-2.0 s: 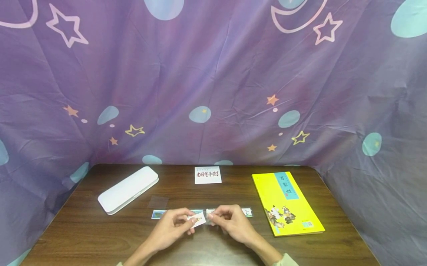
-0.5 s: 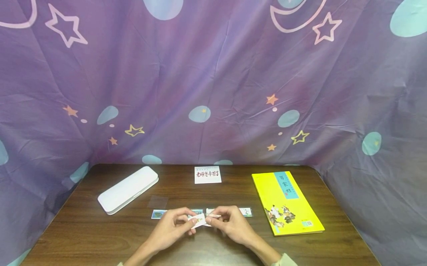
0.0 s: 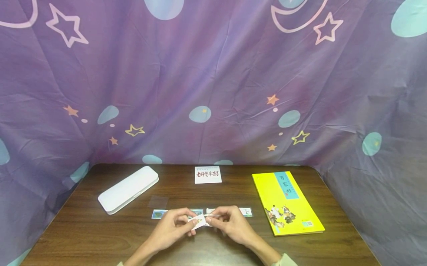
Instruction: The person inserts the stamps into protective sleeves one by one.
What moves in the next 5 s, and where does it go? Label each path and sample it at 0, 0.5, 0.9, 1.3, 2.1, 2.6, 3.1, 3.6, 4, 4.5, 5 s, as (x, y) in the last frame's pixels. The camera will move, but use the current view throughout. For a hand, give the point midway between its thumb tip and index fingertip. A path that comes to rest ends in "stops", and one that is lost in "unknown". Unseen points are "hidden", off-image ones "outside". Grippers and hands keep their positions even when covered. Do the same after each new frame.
white stamp with orange-brown figure: (198, 221) (198, 222) (199, 220) (201, 216) (202, 212) stops
left hand: (205, 219) (205, 220) (207, 219) (209, 215) (212, 210) stops
right hand: (213, 218) (213, 218) (214, 217) (216, 214) (218, 209) stops

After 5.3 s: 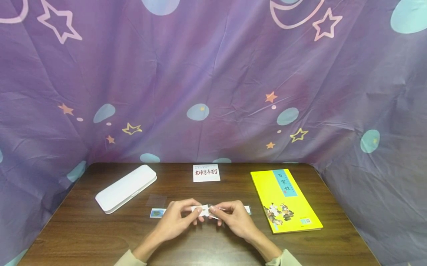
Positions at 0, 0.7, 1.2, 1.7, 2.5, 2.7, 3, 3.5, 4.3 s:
white stamp with orange-brown figure: (200, 211) (201, 211) (202, 213) (206, 212) (206, 211) (207, 210) (207, 210) (209, 209) (211, 208)

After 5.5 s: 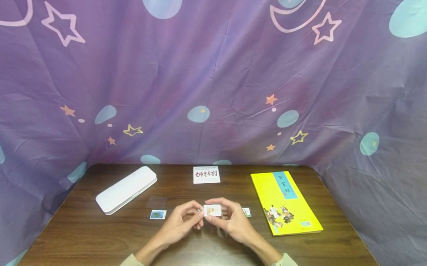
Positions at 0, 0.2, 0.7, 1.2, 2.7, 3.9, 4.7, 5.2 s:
white stamp with orange-brown figure: (212, 210) (212, 210) (211, 212) (195, 210) (173, 211) stops
clear plastic stamp sleeve: (213, 210) (214, 210) (212, 211) (196, 210) (175, 212) stops
blue and green picture stamp: (157, 214) (157, 214) (157, 214) hidden (157, 215) (153, 205) (165, 204) (191, 196)
clear plastic stamp sleeve: (156, 202) (156, 202) (156, 202) (156, 202) (156, 202) (160, 201) (177, 190) (208, 197)
left hand: (211, 212) (211, 213) (208, 213) (190, 210) (165, 211) (162, 206) (175, 203) (200, 197)
right hand: (214, 209) (214, 209) (212, 208) (203, 204) (181, 204) (170, 198) (190, 185) (217, 194)

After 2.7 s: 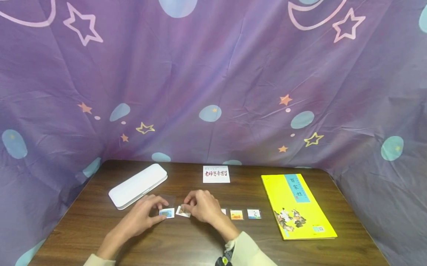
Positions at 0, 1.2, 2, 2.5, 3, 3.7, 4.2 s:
blue and green picture stamp: (167, 213) (164, 203) (175, 202) (201, 196) (211, 204) stops
clear plastic stamp sleeve: (167, 201) (170, 199) (188, 189) (219, 198) (233, 204) (230, 207) (229, 208)
left hand: (175, 209) (172, 204) (185, 202) (209, 197) (217, 203) stops
right hand: (190, 203) (180, 196) (200, 185) (227, 194) (239, 199) (235, 203) (234, 205)

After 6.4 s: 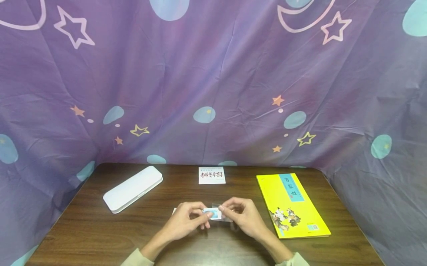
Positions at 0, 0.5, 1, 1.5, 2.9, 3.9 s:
blue and green picture stamp: (212, 214) (215, 214) (218, 214) (219, 214) (185, 207) (160, 210)
clear plastic stamp sleeve: (222, 213) (221, 214) (220, 213) (220, 213) (186, 206) (160, 209)
left hand: (218, 213) (216, 212) (217, 214) (217, 213) (187, 201) (162, 203)
right hand: (226, 207) (226, 207) (226, 207) (226, 208) (198, 201) (174, 203)

